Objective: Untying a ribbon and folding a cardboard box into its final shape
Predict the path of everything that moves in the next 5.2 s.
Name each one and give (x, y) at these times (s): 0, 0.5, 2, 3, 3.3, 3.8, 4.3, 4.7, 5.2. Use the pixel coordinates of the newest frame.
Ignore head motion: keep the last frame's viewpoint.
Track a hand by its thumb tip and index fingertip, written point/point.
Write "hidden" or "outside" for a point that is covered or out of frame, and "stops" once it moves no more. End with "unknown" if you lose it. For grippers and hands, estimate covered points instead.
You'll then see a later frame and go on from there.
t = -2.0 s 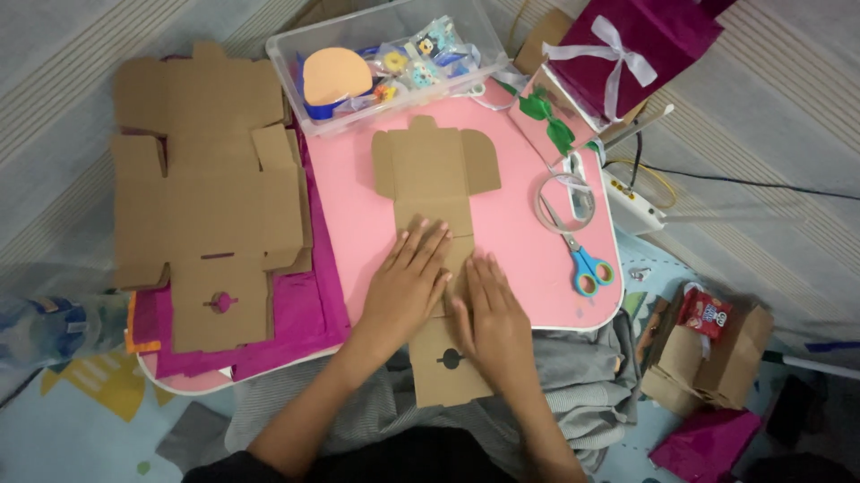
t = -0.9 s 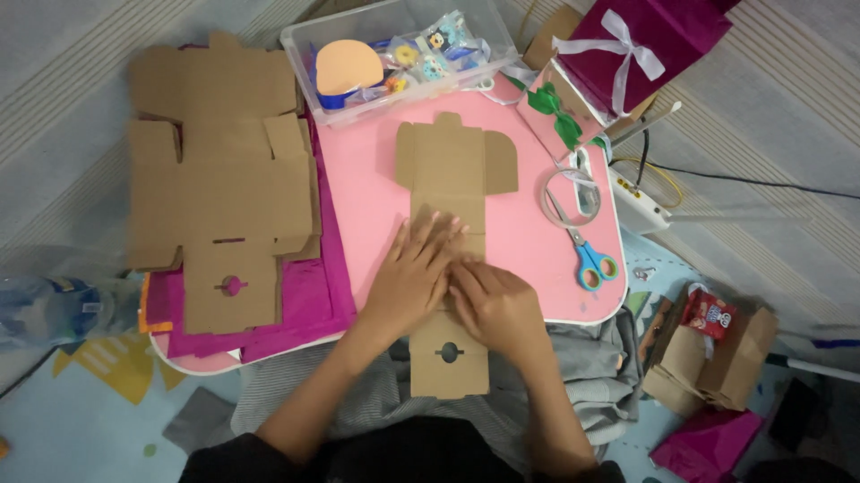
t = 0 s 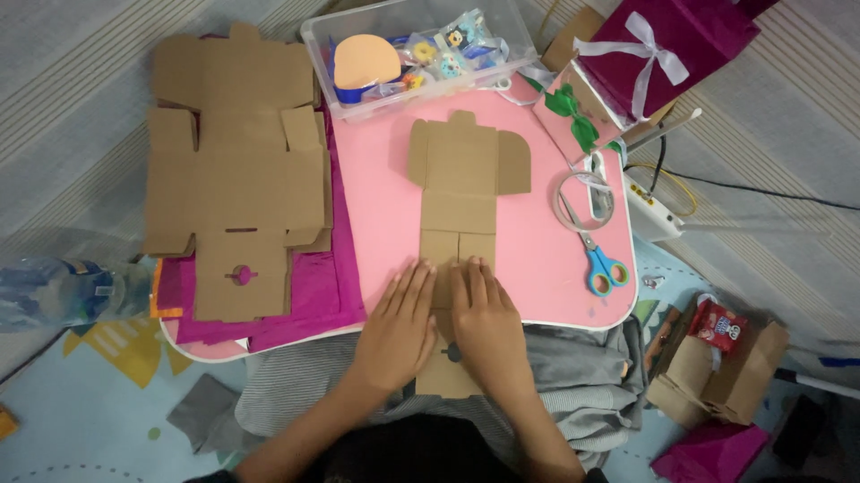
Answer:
small brown cardboard box blank: (458, 248) (456, 246) (466, 233) (465, 230) (466, 232) (463, 234) (462, 233) (462, 226) (466, 225)
left hand: (434, 316)/(434, 269) (436, 282)/(439, 241) (466, 280)/(473, 241) (463, 280)/(473, 242) (456, 280)/(476, 242) (460, 279)/(474, 241) (460, 277)/(469, 239) (471, 290)/(473, 238) (457, 275)/(473, 246)
right hand: (461, 294)/(454, 264) (455, 297)/(450, 259) (480, 306)/(477, 277) (463, 285)/(477, 247) (465, 284)/(477, 245) (462, 312)/(468, 278) (456, 385)/(460, 387) (469, 356)/(466, 357) (464, 326)/(457, 314)

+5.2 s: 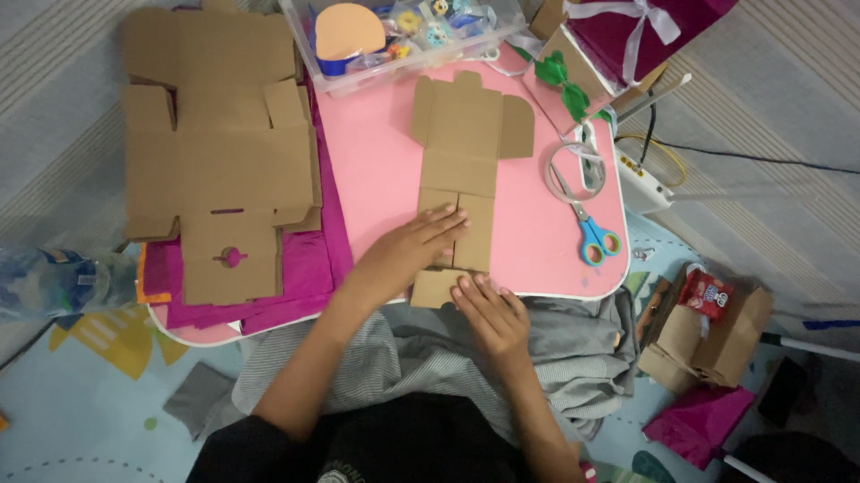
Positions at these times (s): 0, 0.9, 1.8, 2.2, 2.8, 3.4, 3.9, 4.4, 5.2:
small brown cardboard box blank: (458, 201) (460, 196) (460, 175) (465, 174) (466, 174) (467, 174) (464, 177) (471, 203) (472, 207)
left hand: (450, 253)/(466, 223) (430, 243)/(462, 231) (442, 256)/(460, 232) (436, 239)/(448, 195) (431, 254)/(458, 224) (433, 264)/(451, 230) (440, 259)/(455, 233) (445, 263)/(451, 249) (449, 247)/(454, 229)
right hand: (459, 303)/(452, 291) (480, 291)/(458, 277) (463, 245)/(464, 227) (470, 241)/(478, 197) (456, 273)/(462, 230) (455, 270)/(462, 227) (457, 266)/(458, 232) (472, 264)/(475, 244) (481, 247)/(493, 240)

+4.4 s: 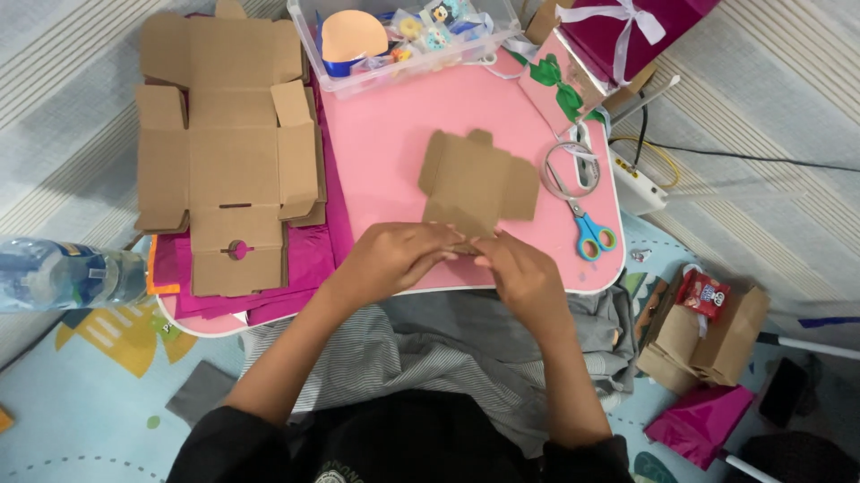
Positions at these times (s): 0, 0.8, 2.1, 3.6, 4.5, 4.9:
small brown cardboard box blank: (470, 199) (472, 204) (468, 206) (453, 231) (444, 225) (444, 223)
left hand: (446, 255)/(452, 243) (450, 242)/(454, 225) (455, 253)/(457, 238) (421, 300)/(450, 282) (406, 315)/(451, 282) (406, 316)/(451, 284)
right hand: (471, 256)/(475, 238) (480, 242)/(492, 235) (478, 251)/(488, 248) (473, 305)/(480, 286) (465, 320)/(489, 305) (473, 356)/(471, 267)

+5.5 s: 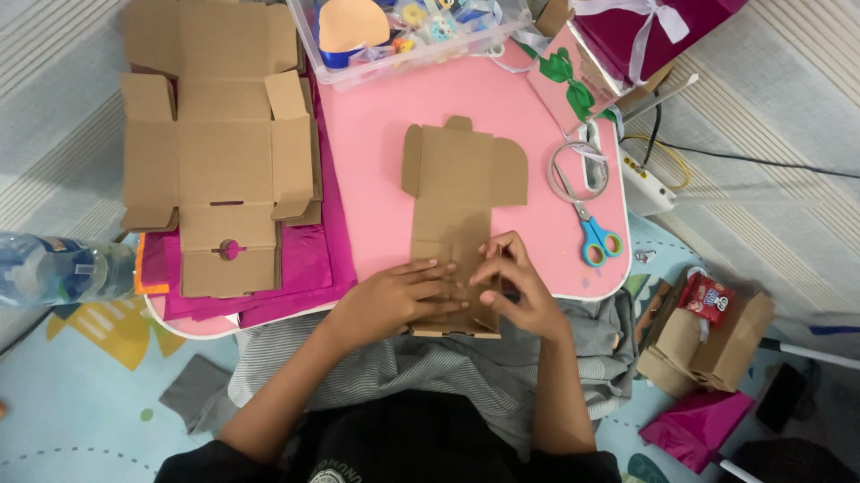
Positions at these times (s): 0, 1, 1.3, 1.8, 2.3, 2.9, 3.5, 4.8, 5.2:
small brown cardboard box blank: (454, 231) (455, 236) (462, 244) (463, 245) (477, 249) (478, 267) (453, 254) (425, 248) (421, 247)
left hand: (408, 321)/(457, 303) (405, 314)/(440, 290) (401, 312)/(441, 296) (407, 289)/(440, 275) (419, 303)/(437, 268) (429, 282)/(425, 225) (400, 252)/(376, 217) (408, 223)/(428, 157) (403, 218)/(428, 189)
right hand: (478, 299)/(473, 280) (462, 302)/(461, 307) (447, 314)/(467, 315) (447, 282)/(457, 235) (488, 313)/(466, 280) (427, 322)/(429, 302) (414, 314)/(414, 267) (460, 228)/(459, 207) (421, 249)/(431, 211)

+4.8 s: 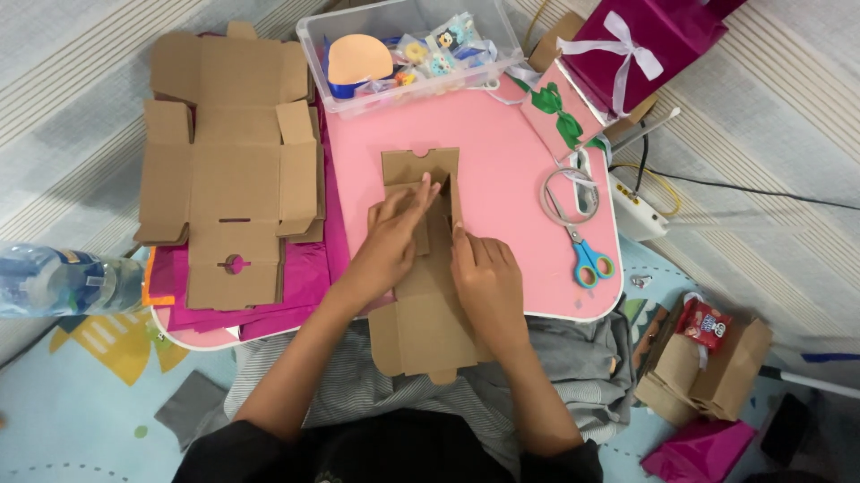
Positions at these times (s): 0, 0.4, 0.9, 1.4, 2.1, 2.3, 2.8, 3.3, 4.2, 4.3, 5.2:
small brown cardboard box blank: (425, 266) (420, 264) (425, 252) (428, 254) (458, 221) (460, 221) (461, 217) (458, 217) (456, 190) (458, 180) (462, 177)
left hand: (408, 241)/(429, 180) (404, 237)/(428, 209) (386, 317)/(397, 286) (379, 357)/(360, 300) (448, 360)/(435, 262) (450, 345)/(436, 262) (443, 310)/(436, 260) (430, 319)/(449, 281) (432, 260)/(443, 253) (436, 253)/(437, 255) (434, 232)/(437, 222)
right hand: (458, 247)/(457, 226) (420, 267)/(431, 230) (419, 250)/(436, 218) (512, 315)/(512, 271) (434, 357)/(462, 263) (446, 331)/(463, 263) (445, 318)/(443, 309) (460, 324)/(444, 310) (482, 270)/(463, 262) (486, 251)/(468, 245) (469, 195)/(472, 170)

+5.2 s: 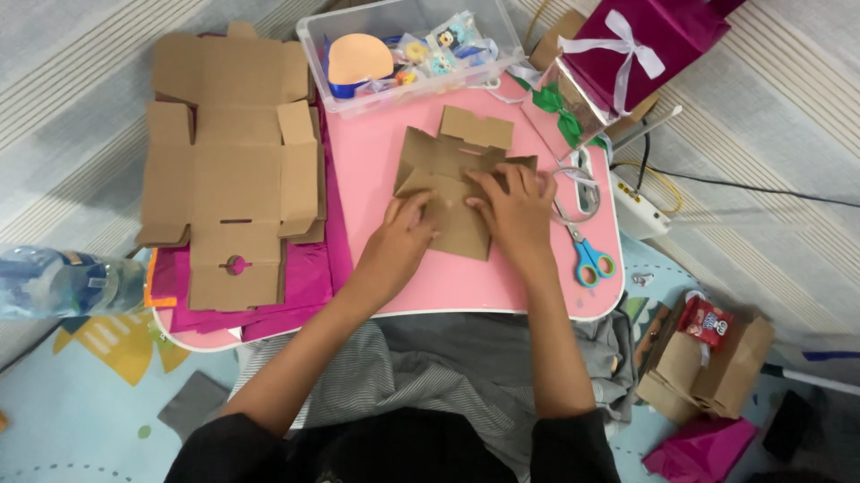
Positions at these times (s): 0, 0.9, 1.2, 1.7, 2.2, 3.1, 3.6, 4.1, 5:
left hand: (434, 237)/(436, 227) (427, 247)/(449, 214) (428, 233)/(435, 221) (434, 223)/(436, 226) (430, 223)/(435, 224) (454, 228)/(456, 221) (441, 239)/(445, 223) (447, 250)/(456, 221) (446, 251)/(441, 240)
right hand: (468, 200)/(470, 175) (470, 260)/(478, 204) (479, 269)/(473, 213) (479, 268)/(473, 207) (480, 228)/(475, 214) (484, 214)/(482, 196) (467, 237)/(468, 226) (465, 239)/(463, 251) (480, 244)/(482, 246)

